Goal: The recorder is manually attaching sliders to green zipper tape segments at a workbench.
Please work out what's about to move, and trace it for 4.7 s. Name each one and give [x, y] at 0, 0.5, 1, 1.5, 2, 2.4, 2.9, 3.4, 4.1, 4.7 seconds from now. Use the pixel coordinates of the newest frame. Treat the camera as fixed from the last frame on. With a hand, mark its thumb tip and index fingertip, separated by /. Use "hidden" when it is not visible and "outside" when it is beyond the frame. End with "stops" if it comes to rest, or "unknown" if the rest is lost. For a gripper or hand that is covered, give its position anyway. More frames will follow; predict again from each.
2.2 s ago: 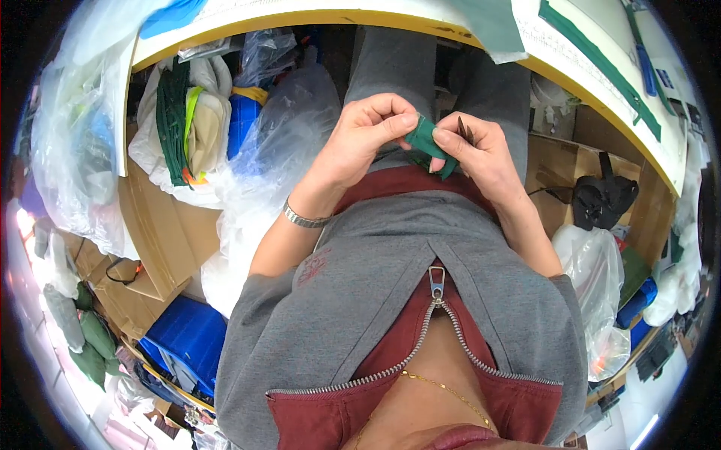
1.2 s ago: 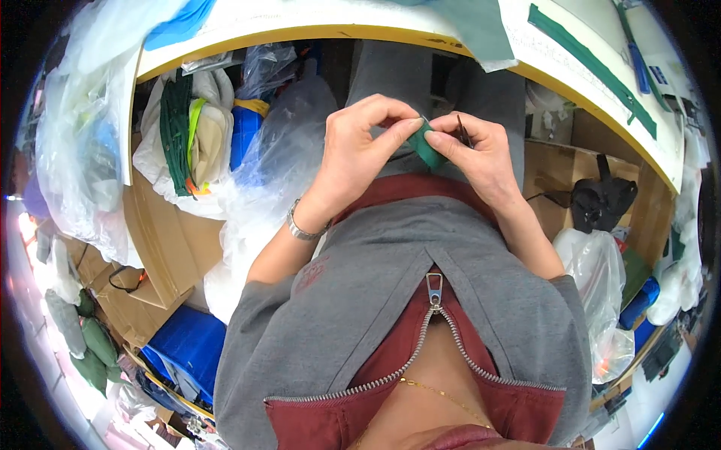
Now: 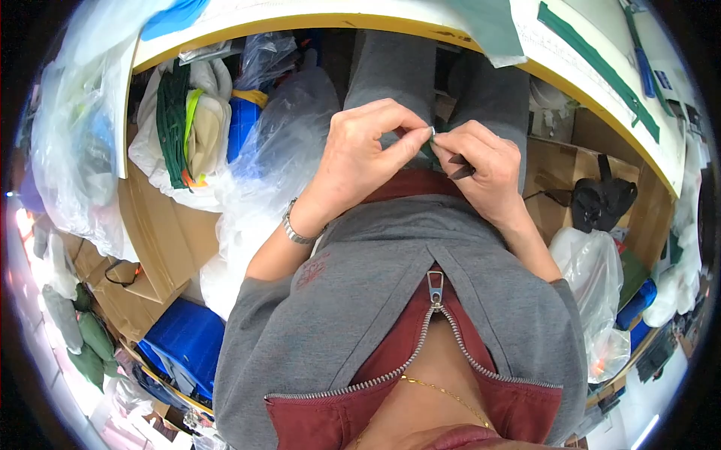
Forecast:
green zipper tape: [430, 152] [429, 155] [434, 139] [428, 147] [431, 140] [443, 153] [433, 143] [431, 145] [447, 136] [464, 152]
black thread snips: [462, 169] [473, 150] [454, 136] [439, 135] [473, 130] [470, 147] [451, 143] [437, 140] [468, 158] [494, 174]
left hand: [422, 136]/[415, 130] [418, 134]/[414, 137] [421, 120]/[422, 126] [421, 132]/[418, 135] [417, 128]/[415, 129] [418, 127]/[416, 129] [421, 127]/[420, 133] [423, 135]/[419, 140] [416, 108]/[414, 114] [290, 81]/[304, 100]
right hand: [442, 155]/[443, 143] [439, 152]/[441, 143] [458, 152]/[466, 125] [452, 152]/[459, 135] [449, 135]/[452, 119] [437, 150]/[448, 151] [452, 157]/[468, 144] [438, 153]/[457, 148] unknown

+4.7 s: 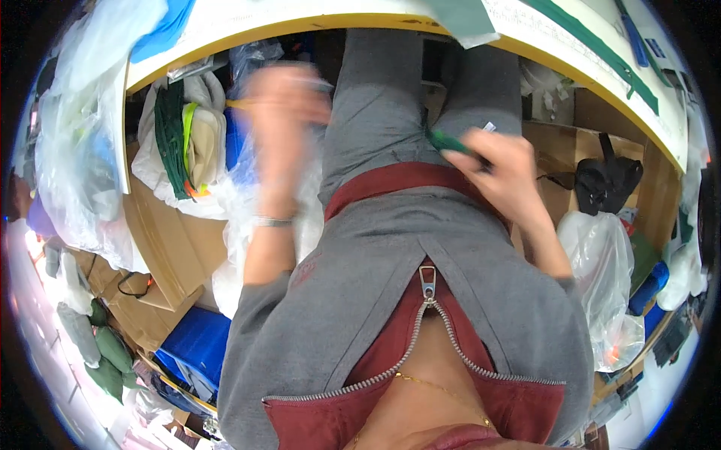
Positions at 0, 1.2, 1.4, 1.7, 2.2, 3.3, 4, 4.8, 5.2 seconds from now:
green zipper tape: [448, 142] [329, 104] [365, 105] [415, 134] [417, 152] [421, 169] [419, 188] [408, 183] [408, 184]
black thread snips: [482, 162] [472, 128] [480, 124] [477, 130] [493, 129] [470, 133] [473, 135] [452, 129] [449, 130]
left hand: [264, 92]/[281, 109] [236, 79]/[248, 60] [263, 99]/[243, 88] [416, 127]/[417, 115] [427, 132]/[431, 131] [420, 130]/[424, 115] [421, 131]/[421, 129] [418, 122]/[420, 109] [417, 127]/[421, 117]
right hand: [457, 158]/[472, 161] [449, 143]/[448, 140] [453, 133]/[451, 141] [450, 136]/[445, 147] [461, 131]/[447, 130] [438, 133]/[438, 128] [442, 138]/[439, 133] [450, 142]/[461, 125] [448, 140]/[458, 126]

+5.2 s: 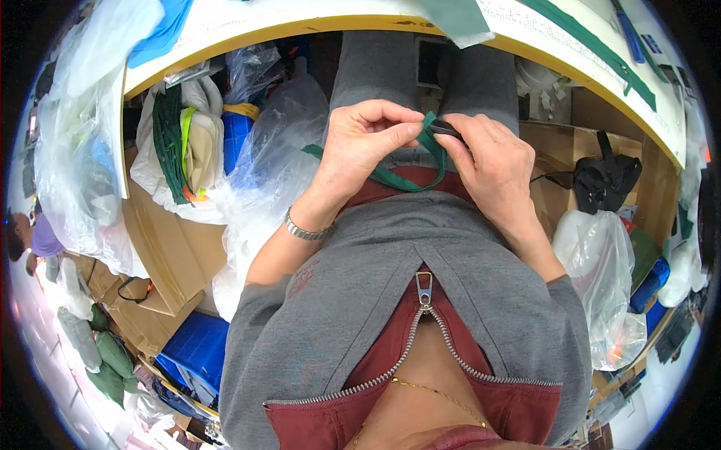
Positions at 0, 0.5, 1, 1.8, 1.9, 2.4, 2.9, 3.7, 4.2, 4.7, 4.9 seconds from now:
green zipper tape: [406, 183] [405, 185] [405, 186] [411, 185] [411, 186] [416, 187] [416, 190] [411, 193] stops
black thread snips: [446, 129] [442, 134] [439, 138] [446, 155] [440, 160] [476, 139] [439, 136] [461, 136] [458, 150] [444, 128] [439, 132]
left hand: [414, 127]/[418, 117] [418, 131]/[420, 118] [413, 138]/[412, 131] [414, 134]/[417, 124] [410, 137]/[414, 131] [420, 125]/[421, 124] [415, 135]/[416, 136] [415, 128]/[414, 124] [412, 123]/[404, 124] [414, 119]/[415, 112] [415, 122]/[416, 114]

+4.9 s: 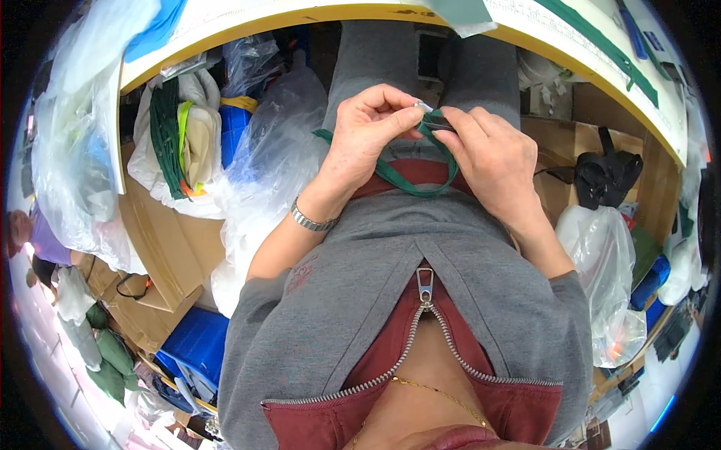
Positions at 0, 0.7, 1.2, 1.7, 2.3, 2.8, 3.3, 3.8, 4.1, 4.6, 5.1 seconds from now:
green zipper tape: [415, 188] [413, 188] [425, 181] [411, 179] [413, 179] [416, 180] [413, 162] [440, 131] [435, 127] [186, 107] [163, 127]
black thread snips: [442, 124] [460, 129] [469, 130] [459, 120] [440, 120] [433, 119] [451, 123] [484, 109] [509, 94] hidden hidden
left hand: [417, 112]/[418, 105] [412, 106]/[412, 102] [421, 92]/[417, 94] [422, 98]/[419, 104] [422, 105]/[418, 109] [418, 111]/[412, 115] [397, 87]/[399, 91] [442, 133]/[443, 135] [421, 152]/[418, 128] [183, 132]/[186, 127] [159, 142]/[155, 143]
right hand: [444, 138]/[453, 117] [432, 133]/[437, 129] [435, 126]/[453, 128] [451, 130]/[462, 103] [442, 132]/[457, 125] [435, 129]/[450, 125] [427, 145]/[434, 146] [457, 118]/[456, 111] [492, 90]/[492, 83] [388, 102]/[380, 91] [413, 100]/[409, 96]

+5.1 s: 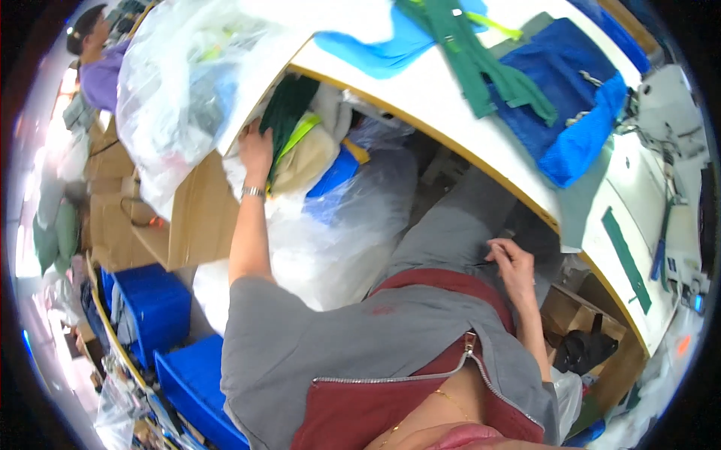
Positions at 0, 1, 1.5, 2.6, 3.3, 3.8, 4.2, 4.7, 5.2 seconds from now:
black thread snips: hidden hidden [575, 261] [556, 201] [554, 248] [559, 282] [564, 271] [547, 270] [533, 280]
green zipper tape: [460, 56] outside [504, 115] [517, 94] [518, 178] [516, 231] [521, 256] [505, 260] [498, 267]
green zipper tape: [471, 81] [450, 66] [454, 87] [499, 112] [458, 85] stops
left hand: [269, 122]/[263, 119] outside [515, 144]/[507, 138] [547, 55]/[549, 48] [524, 144]/[520, 157] [539, 230]/[543, 231] [532, 252]/[523, 247] [520, 248]/[518, 242] [508, 255]/[513, 251]
right hand: [496, 250]/[494, 245] [502, 272]/[504, 265] [563, 245]/[560, 234] [533, 197]/[533, 189] [530, 244]/[531, 236] [540, 275]/[541, 264] [551, 261]/[545, 261] [528, 266]/[523, 259] [520, 273]/[521, 262]

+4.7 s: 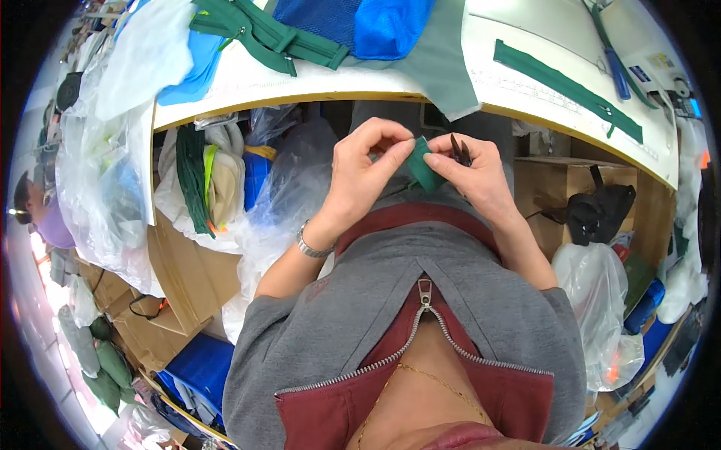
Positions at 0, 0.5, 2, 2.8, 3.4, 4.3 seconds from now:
black thread snips: [461, 151] [454, 170] [455, 167] [459, 175] [429, 165] [438, 174]
green zipper tape: [424, 165] [419, 176] [421, 188] [423, 190] [413, 169] [413, 175]
left hand: [410, 147]/[406, 142] [401, 162]/[403, 154] [398, 156]/[408, 158] [401, 169]/[400, 164] [395, 162]/[396, 160] [397, 172]/[398, 168]
right hand: [430, 159]/[425, 155] [431, 171]/[427, 159] [425, 170]/[421, 167] [428, 176]/[425, 166] [431, 183]/[432, 145] [422, 176]/[425, 169]

